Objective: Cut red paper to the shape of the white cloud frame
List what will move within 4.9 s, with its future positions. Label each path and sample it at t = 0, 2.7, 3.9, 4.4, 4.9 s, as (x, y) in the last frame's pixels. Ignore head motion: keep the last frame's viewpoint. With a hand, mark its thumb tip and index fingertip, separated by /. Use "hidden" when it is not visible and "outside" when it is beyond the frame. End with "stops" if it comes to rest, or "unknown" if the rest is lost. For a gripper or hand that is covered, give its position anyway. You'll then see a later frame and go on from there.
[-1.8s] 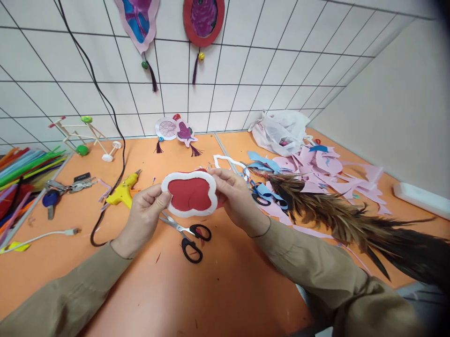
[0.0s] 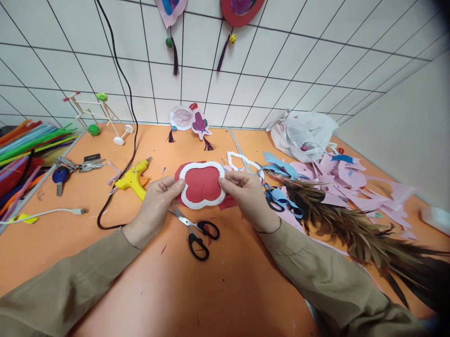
white cloud frame with red paper backing: (202, 184) (208, 188) (190, 197) (175, 183) (170, 175)
black-handled scissors: (194, 228) (194, 228) (194, 228) (190, 230) (198, 249)
left hand: (190, 180)/(190, 187) (181, 146)/(208, 163) (180, 177)/(192, 181) (163, 163)/(173, 164) (148, 155)/(167, 150)
right hand: (217, 180)/(223, 188) (226, 180)/(225, 185) (212, 188)/(212, 194) (200, 245)/(198, 237) (218, 255)/(197, 239)

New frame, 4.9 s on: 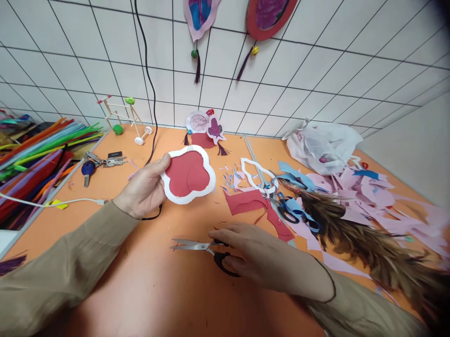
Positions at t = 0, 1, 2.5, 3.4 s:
white cloud frame with red paper backing: (188, 174) (182, 171) (194, 187) (199, 179)
black-handled scissors: (210, 248) (225, 206) (236, 205) (233, 208)
left hand: (169, 154)/(188, 151) (165, 154)/(180, 153) (194, 166)/(198, 182) (204, 175)/(214, 172)
right hand: (230, 257)/(209, 239) (237, 220)/(218, 215) (244, 218)/(229, 205) (241, 220)/(230, 210)

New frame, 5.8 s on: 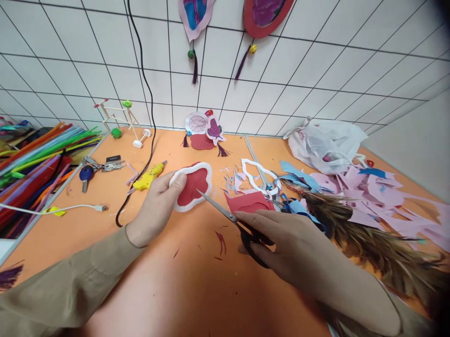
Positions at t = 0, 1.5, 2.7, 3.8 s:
white cloud frame with red paper backing: (191, 186) (209, 205) (219, 227) (197, 158)
black-handled scissors: (236, 222) (222, 255) (222, 255) (212, 260)
left hand: (191, 172)/(198, 187) (206, 189)/(222, 193) (213, 213)/(211, 222) (184, 169)/(179, 172)
right hand: (249, 233)/(238, 228) (223, 191)/(214, 192) (218, 209)/(216, 214) (236, 265)/(209, 255)

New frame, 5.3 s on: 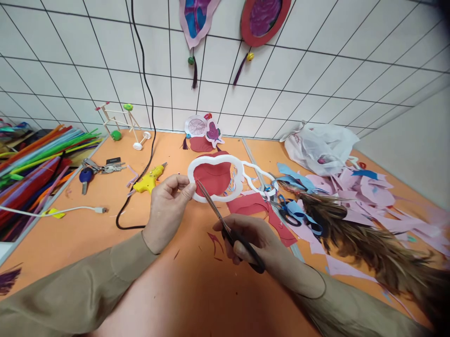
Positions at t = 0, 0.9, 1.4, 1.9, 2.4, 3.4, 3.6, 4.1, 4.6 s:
white cloud frame with red paper backing: (214, 178) (216, 178) (218, 180) (220, 183) (213, 174) (228, 188) (226, 189) (223, 190) (222, 222)
black-handled scissors: (225, 226) (219, 226) (218, 226) (218, 226) (215, 235) (211, 262) stops
left hand: (200, 183)/(197, 187) (201, 185)/(199, 191) (202, 187)/(200, 192) (202, 189)/(201, 194) (197, 181)/(193, 185) (208, 190)/(206, 194) (207, 191)/(205, 195) (210, 193)/(204, 198) (213, 192)/(220, 190)
right hand: (224, 247)/(215, 233) (213, 243)/(210, 242) (213, 243)/(206, 235) (217, 245)/(206, 229) (216, 254)/(209, 239) (227, 225)/(227, 230) (270, 175)/(240, 190) (239, 189)/(245, 193) (234, 209)/(237, 210)

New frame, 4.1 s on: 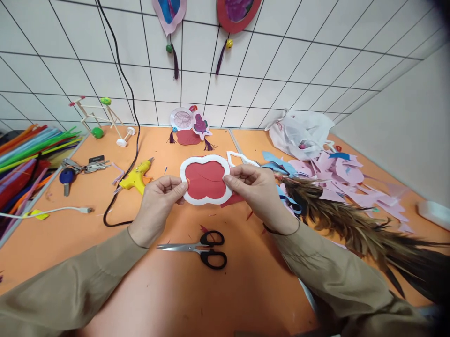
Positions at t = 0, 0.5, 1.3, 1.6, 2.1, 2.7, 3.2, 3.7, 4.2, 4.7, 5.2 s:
white cloud frame with red paper backing: (206, 180) (206, 210) (211, 206) (207, 199) (193, 178) (193, 200) (198, 202) (200, 204) (204, 206) (206, 208) (206, 209)
black-handled scissors: (200, 248) (200, 248) (200, 248) (200, 248) (196, 248) (221, 240) (225, 227) (224, 231) (226, 232) stops
left hand: (193, 183)/(188, 189) (194, 182)/(204, 180) (202, 212)/(205, 206) (199, 207)/(201, 199) (189, 195)/(186, 183) (189, 216)/(185, 204) (190, 220)/(186, 211) (189, 218)/(182, 218) (193, 220)/(185, 220) (196, 224)/(191, 218) (197, 224)/(190, 219)
right hand: (221, 177)/(227, 181) (217, 196)/(221, 197) (219, 193)/(220, 195) (224, 178)/(223, 178) (211, 255)/(204, 252) (237, 255)/(215, 236) (241, 240)/(224, 227) (239, 242)/(226, 234) (241, 243)/(225, 235) (245, 245)/(230, 244) (244, 242)/(226, 231)

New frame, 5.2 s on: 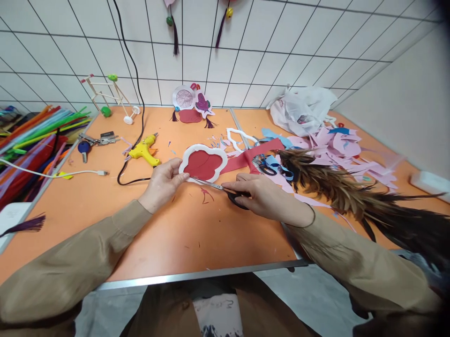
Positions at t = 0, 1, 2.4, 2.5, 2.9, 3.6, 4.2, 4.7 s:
white cloud frame with red paper backing: (203, 165) (204, 166) (205, 165) (205, 164) (186, 148) (191, 151) (196, 155) (202, 160)
black-handled scissors: (223, 188) (223, 192) (222, 192) (222, 191) (217, 206) (206, 204) (201, 207) (201, 207)
left hand: (195, 176)/(189, 173) (198, 179)/(192, 174) (198, 176)/(193, 172) (197, 175)/(193, 171) (186, 163)/(181, 156) (192, 169)/(190, 160) (198, 171)/(194, 161) (199, 172)/(199, 164)
right hand: (236, 196)/(221, 189) (236, 200)/(223, 199) (236, 201)/(223, 201) (234, 201)/(222, 200) (230, 210)/(218, 205) (218, 207)/(206, 201) (213, 176)/(209, 160) (220, 164)/(221, 166)

